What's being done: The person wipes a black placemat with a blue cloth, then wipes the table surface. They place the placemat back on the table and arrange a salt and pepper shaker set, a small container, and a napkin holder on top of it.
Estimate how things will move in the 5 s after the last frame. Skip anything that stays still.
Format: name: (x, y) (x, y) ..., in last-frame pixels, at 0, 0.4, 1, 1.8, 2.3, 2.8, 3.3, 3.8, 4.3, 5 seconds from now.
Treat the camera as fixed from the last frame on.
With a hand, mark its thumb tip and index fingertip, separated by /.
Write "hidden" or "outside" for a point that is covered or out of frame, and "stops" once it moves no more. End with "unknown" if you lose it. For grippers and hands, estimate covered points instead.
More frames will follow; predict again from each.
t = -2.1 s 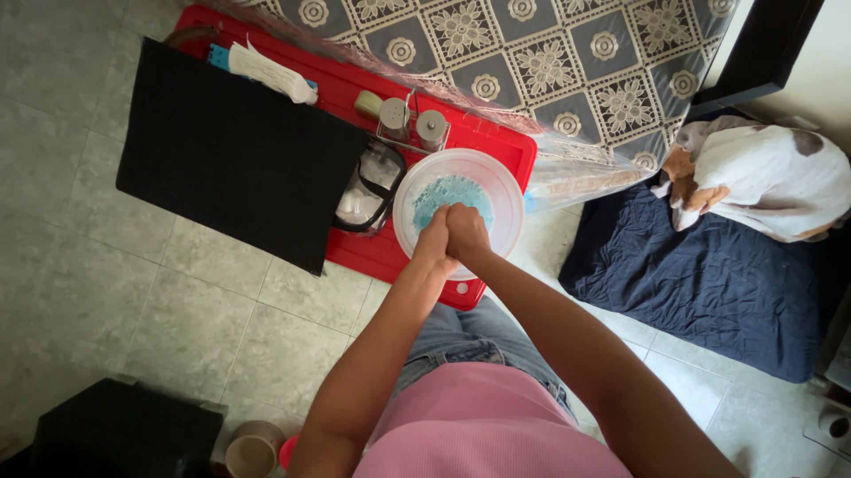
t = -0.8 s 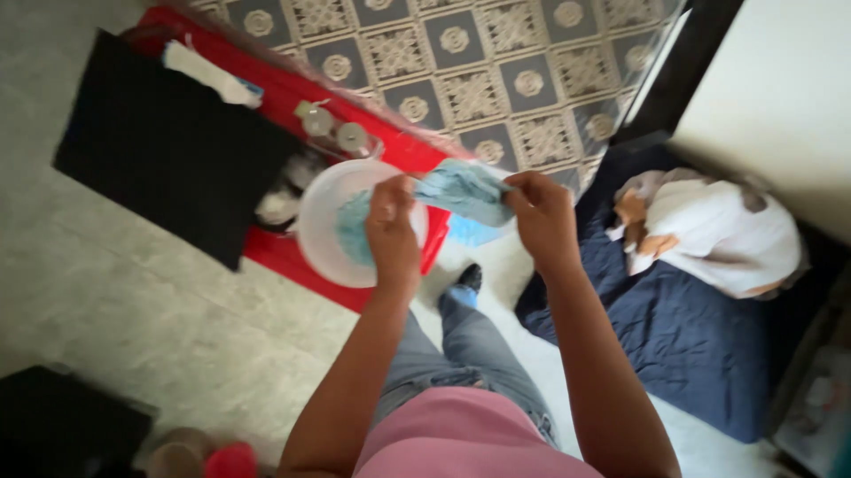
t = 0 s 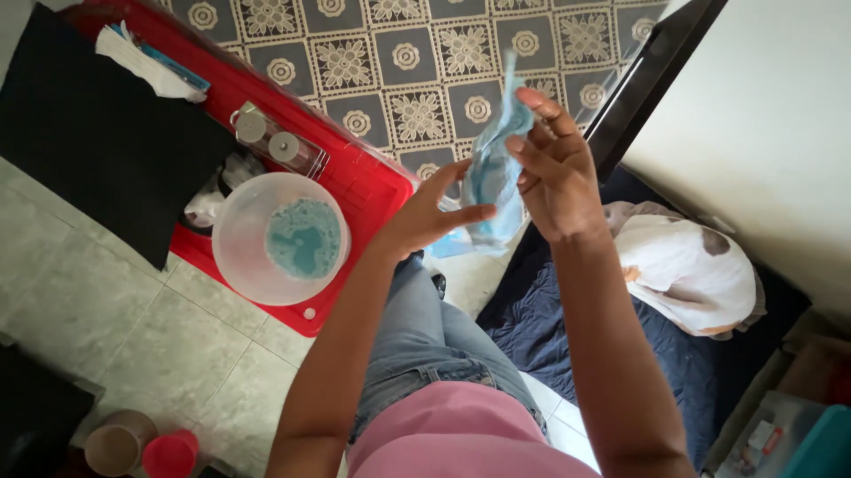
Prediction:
light blue cloth: (495, 170) (526, 38) outside outside outside outside outside outside outside outside
left hand: (491, 210)/(479, 162) (461, 68)/(457, 89) outside outside outside unknown
right hand: (510, 143)/(519, 97) outside outside outside outside outside outside outside outside outside

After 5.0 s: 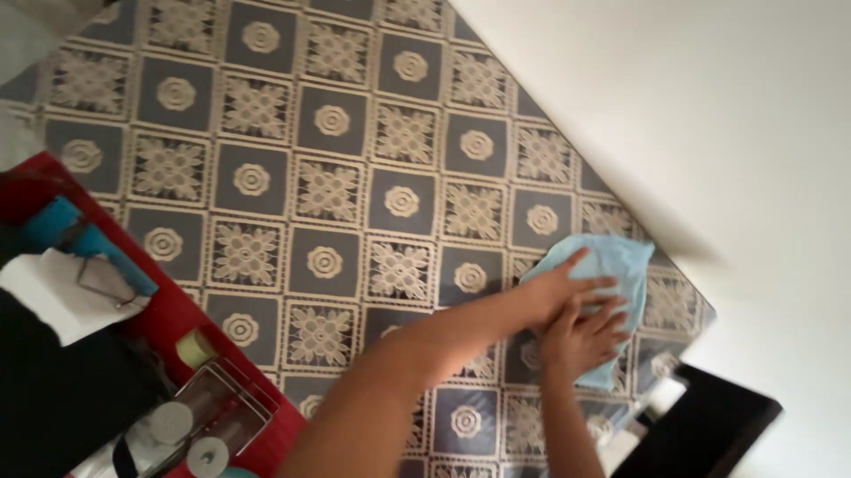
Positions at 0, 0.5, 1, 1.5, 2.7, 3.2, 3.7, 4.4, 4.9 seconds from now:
light blue cloth: (598, 295) (411, 124) (238, 160) (321, 20) outside (74, 105) (166, 200) (447, 97) (290, 248)
left hand: (584, 320)/(615, 319) (349, 165)/(341, 125) (135, 105)/(128, 77) (134, 108)/(125, 80) (110, 103)/(90, 77) (42, 111)/(12, 85) (143, 106)/(95, 88) (189, 131)/(143, 88) (201, 143)/(202, 125)
right hand: (575, 295)/(615, 296) (371, 141)/(392, 102) (242, 199)/(213, 164) (280, 50)/(294, 11) (169, 10)/outside (91, 164)/(28, 124) (164, 260)/(117, 231) (404, 123)/(441, 92) (291, 286)/(275, 244)

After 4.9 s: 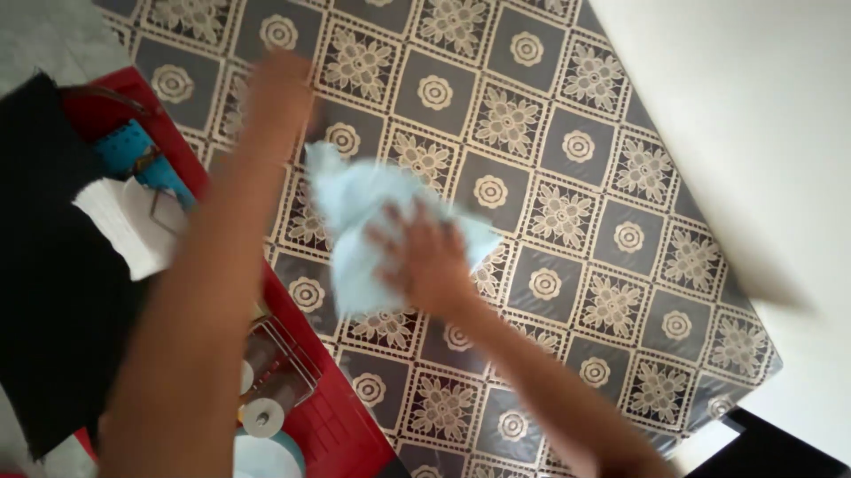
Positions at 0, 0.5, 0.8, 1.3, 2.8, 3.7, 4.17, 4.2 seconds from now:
light blue cloth: (382, 228) (484, 116) (517, 90) (494, 56) (412, 111) (540, 331) (668, 266) (653, 264)
left hand: (296, 98)/(300, 78) (537, 150)/(516, 107) (532, 112)/(546, 84) (523, 95)/(512, 66) (433, 148)/(424, 104) (462, 388)/(467, 362) stops
right hand: (377, 268)/(367, 221) (543, 194)/(551, 159) (552, 197)/(589, 168) (556, 200)/(574, 175) (618, 317)/(628, 313) (495, 372)/(519, 333) (639, 275)/(656, 258) (611, 288)/(624, 269)

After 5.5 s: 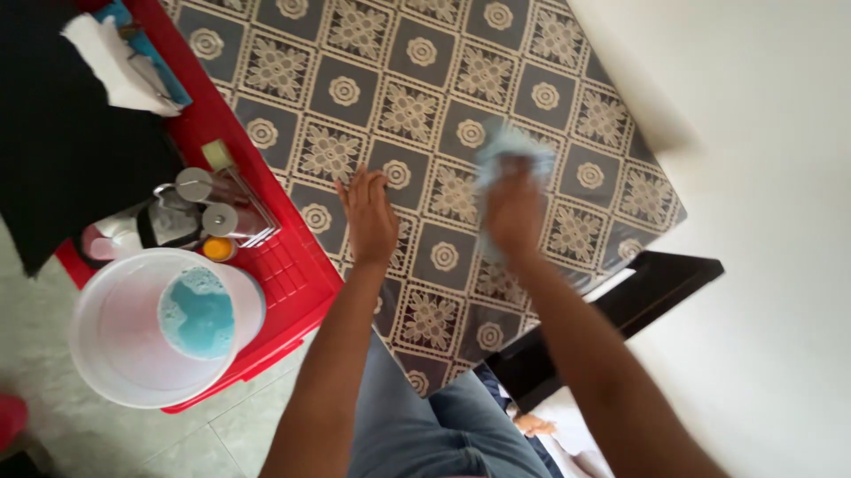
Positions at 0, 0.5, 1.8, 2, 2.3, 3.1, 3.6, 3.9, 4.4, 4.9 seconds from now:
light blue cloth: (512, 173) (396, 156) (376, 243) (339, 175) (287, 85) outside outside outside (503, 176) (462, 273)
left hand: (381, 194)/(386, 180) (390, 195)/(375, 174) (409, 279)/(416, 246) (367, 187)/(363, 153) (303, 60)/(281, 28) outside outside outside (510, 202)/(530, 176) (469, 329)/(485, 314)
right hand: (489, 190)/(505, 166) (371, 214)/(363, 177) (507, 293)/(499, 222) (507, 283)/(494, 222) (500, 285)/(489, 221) (489, 217)/(487, 199) (496, 230)/(491, 209) (507, 282)/(494, 216) (504, 287)/(517, 233) (512, 273)/(519, 252)

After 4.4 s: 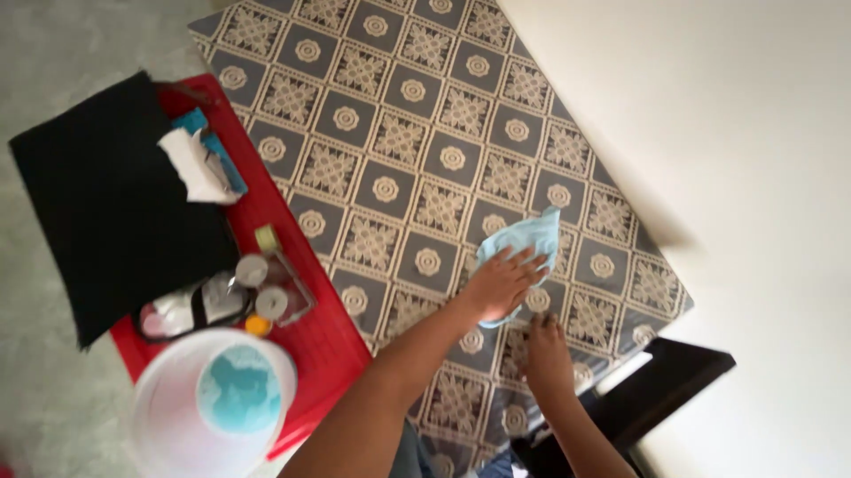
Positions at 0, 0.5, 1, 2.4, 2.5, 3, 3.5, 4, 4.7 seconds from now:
light blue cloth: (519, 259) (481, 348) (446, 382) (231, 385) stops
left hand: (530, 291)/(548, 268) (493, 411)/(509, 397) (453, 441)/(457, 429) outside outside outside outside outside (35, 103)/(46, 94)
right hand: (523, 368)/(535, 317) (533, 357)/(539, 337) (467, 416)/(476, 371) outside/(105, 477) outside outside outside (75, 290)/(136, 296) (120, 251)/(140, 263)

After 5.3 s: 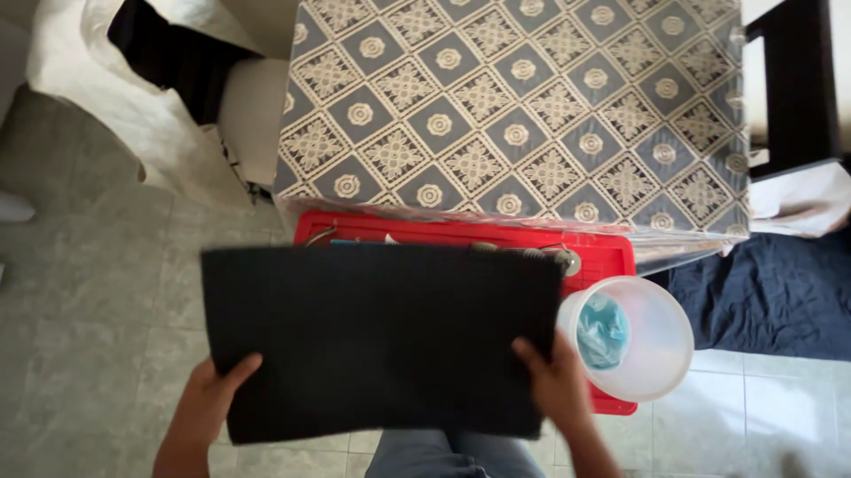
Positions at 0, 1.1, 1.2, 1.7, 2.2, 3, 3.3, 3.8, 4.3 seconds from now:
black placemat: (383, 343) (546, 26) (541, 21) (538, 8) (546, 12) stops
salt and pepper shaker set in wire rack: (552, 259) (552, 259) (552, 259) (552, 259) (552, 259) (552, 259) (541, 261) (562, 211) (552, 41)
left hand: (259, 351)/(255, 341) (469, 7)/outside outside outside (478, 11)/outside (550, 285)/(552, 234) (543, 286)/(542, 230) (564, 220)/(559, 168) (538, 55)/(541, 14)
right hand: (518, 341)/(532, 327) (612, 41)/(627, 25) (611, 34)/(625, 19) (623, 31)/(629, 15) (609, 35)/(635, 8) (578, 248)/(588, 245) (578, 241)/(580, 252) (641, 154)/(643, 168) outside

